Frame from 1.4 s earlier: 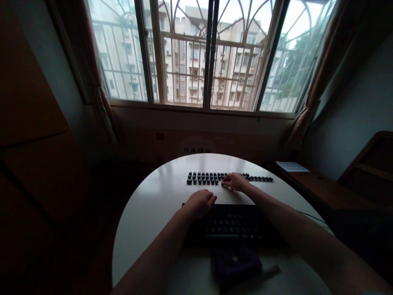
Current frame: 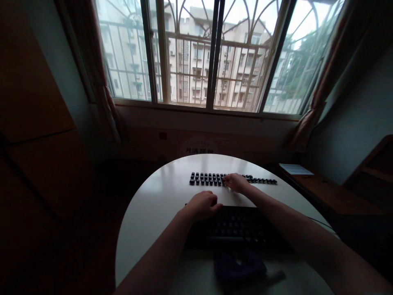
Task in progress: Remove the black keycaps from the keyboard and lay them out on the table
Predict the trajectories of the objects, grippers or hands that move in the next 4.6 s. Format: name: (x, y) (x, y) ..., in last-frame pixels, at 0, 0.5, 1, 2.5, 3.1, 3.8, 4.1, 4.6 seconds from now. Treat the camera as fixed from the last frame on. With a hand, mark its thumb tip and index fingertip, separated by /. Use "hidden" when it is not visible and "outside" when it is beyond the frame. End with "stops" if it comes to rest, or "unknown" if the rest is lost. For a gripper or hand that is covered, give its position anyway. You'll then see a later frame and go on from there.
left hand: (221, 206)/(215, 208) (221, 206)/(215, 208) (220, 207)/(214, 208) (216, 203)/(212, 206) (225, 207)/(227, 204) (231, 215)/(229, 205) stops
right hand: (225, 183)/(224, 184) (226, 184)/(224, 182) (226, 185)/(224, 182) (343, 242)/(322, 230) (247, 202)/(243, 202) (241, 203)/(240, 210) (238, 214)/(239, 216) (252, 198)/(250, 205)

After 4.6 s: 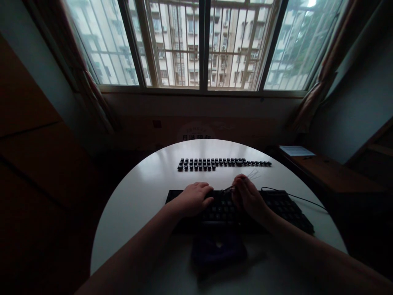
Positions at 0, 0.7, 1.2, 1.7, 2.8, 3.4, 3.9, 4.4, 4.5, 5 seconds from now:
wire keycap puller: (239, 184) (235, 196) hidden hidden hidden hidden hidden hidden hidden (245, 175)
black keycap: (222, 193) (218, 188) (220, 189) (221, 190) (217, 167) stops
left hand: (214, 201)/(215, 191) (217, 191)/(216, 194) (220, 194)/(219, 198) (220, 194)/(223, 197) (205, 181)/(200, 190) (205, 181)/(200, 190) (205, 180)/(200, 190) (205, 181)/(200, 190) (204, 181)/(200, 190) (207, 188)/(205, 187)
right hand: (234, 184)/(233, 190) (232, 194)/(230, 201) (234, 194)/(223, 192) (224, 196)/(220, 190) (219, 168)/(217, 166) (219, 168)/(218, 165) (219, 169)/(216, 166) (217, 164)/(217, 163) (219, 157)/(219, 159) (246, 153)/(233, 171)

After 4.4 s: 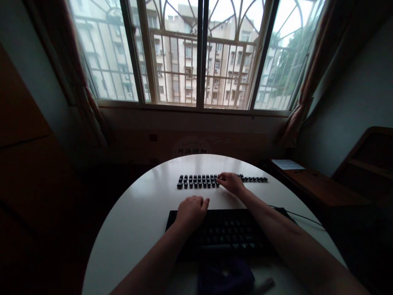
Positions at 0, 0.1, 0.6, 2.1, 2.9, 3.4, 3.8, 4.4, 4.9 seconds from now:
wire keycap puller: hidden hidden (248, 193) (236, 203) (237, 206) (241, 210) (240, 214) (240, 214) (244, 219)
black keycap: hidden hidden hidden hidden hidden (221, 201) (219, 200) (213, 201) (225, 207)
left hand: (208, 199)/(203, 209) (207, 199)/(203, 209) (211, 207)/(207, 206) (215, 215)/(215, 207) (215, 215)/(216, 209) (218, 203)/(220, 203) (221, 204)/(222, 204) (215, 204)/(214, 208) (225, 214)/(225, 216)
right hand: (218, 180)/(218, 179) (220, 173)/(219, 176) (248, 171)/(236, 189) (228, 210)/(230, 215) (227, 213)/(229, 216) (235, 210)/(235, 214) (236, 219)/(236, 222) (236, 216)/(238, 222) (235, 212)/(227, 207)

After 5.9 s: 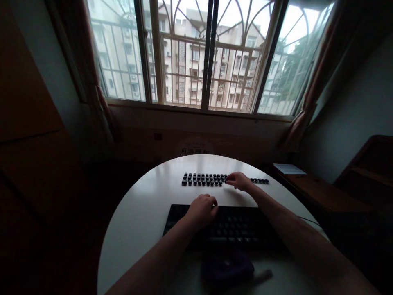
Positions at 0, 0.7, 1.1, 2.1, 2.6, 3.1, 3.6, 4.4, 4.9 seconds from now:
wire keycap puller: hidden hidden hidden hidden (242, 175) (247, 202) (245, 200) (242, 210) (247, 205)
right hand: (227, 183)/(226, 183) (225, 184)/(224, 182) (226, 183)/(225, 181) (226, 183)/(225, 180) (244, 162)/(234, 170) (244, 201)/(241, 205) (239, 201)/(239, 208) (234, 213)/(235, 217) (245, 204)/(243, 207)

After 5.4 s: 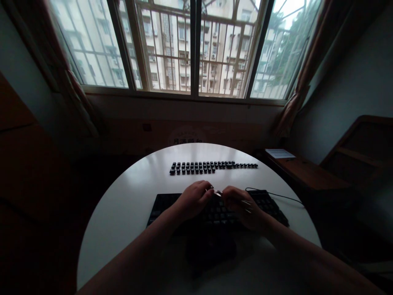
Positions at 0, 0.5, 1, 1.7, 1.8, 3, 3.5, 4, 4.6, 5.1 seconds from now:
wire keycap puller: (231, 197) (244, 192) hidden hidden hidden hidden (237, 178) (235, 183) (233, 191) (236, 194)
black keycap: (212, 190) (208, 187) (217, 193) (222, 168) (219, 166) (217, 170) stops
left hand: (212, 190)/(211, 194) (208, 187)/(209, 192) (217, 196)/(219, 202) (205, 193)/(203, 187) (205, 194)/(204, 189) (205, 196)/(204, 193) (211, 197)/(209, 189) (223, 206)/(218, 190) stops
right hand: (229, 200)/(225, 203) (240, 188)/(230, 190) (221, 199)/(216, 195) (223, 170)/(222, 171) (221, 167)/(221, 169) (222, 153)/(222, 158) (239, 179)/(236, 179) (231, 184)/(230, 192) (225, 194)/(226, 200) (231, 192)/(230, 197)

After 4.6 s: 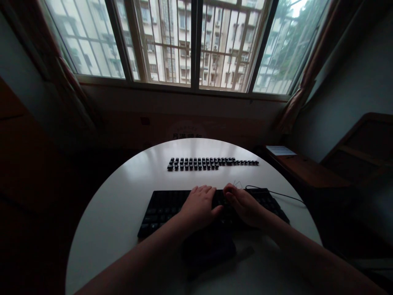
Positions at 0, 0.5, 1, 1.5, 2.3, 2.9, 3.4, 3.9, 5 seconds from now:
wire keycap puller: (233, 190) (236, 194) (238, 193) (234, 203) hidden hidden hidden hidden (244, 178)
black keycap: hidden hidden (219, 191) (217, 189) (222, 194) (226, 161) (222, 167) (221, 167) (218, 166)
left hand: (223, 208)/(218, 191) (222, 208)/(218, 191) (220, 196)/(222, 188) (216, 192)/(219, 189) (221, 201)/(224, 198) (215, 207)/(216, 191) stops
right hand: (225, 194)/(225, 200) (231, 192)/(230, 197) (236, 195)/(234, 200) (235, 204)/(227, 204) (227, 202)/(221, 195) (228, 163)/(226, 161) (223, 169)/(220, 166) (223, 168)/(220, 166) (243, 167)/(236, 177)

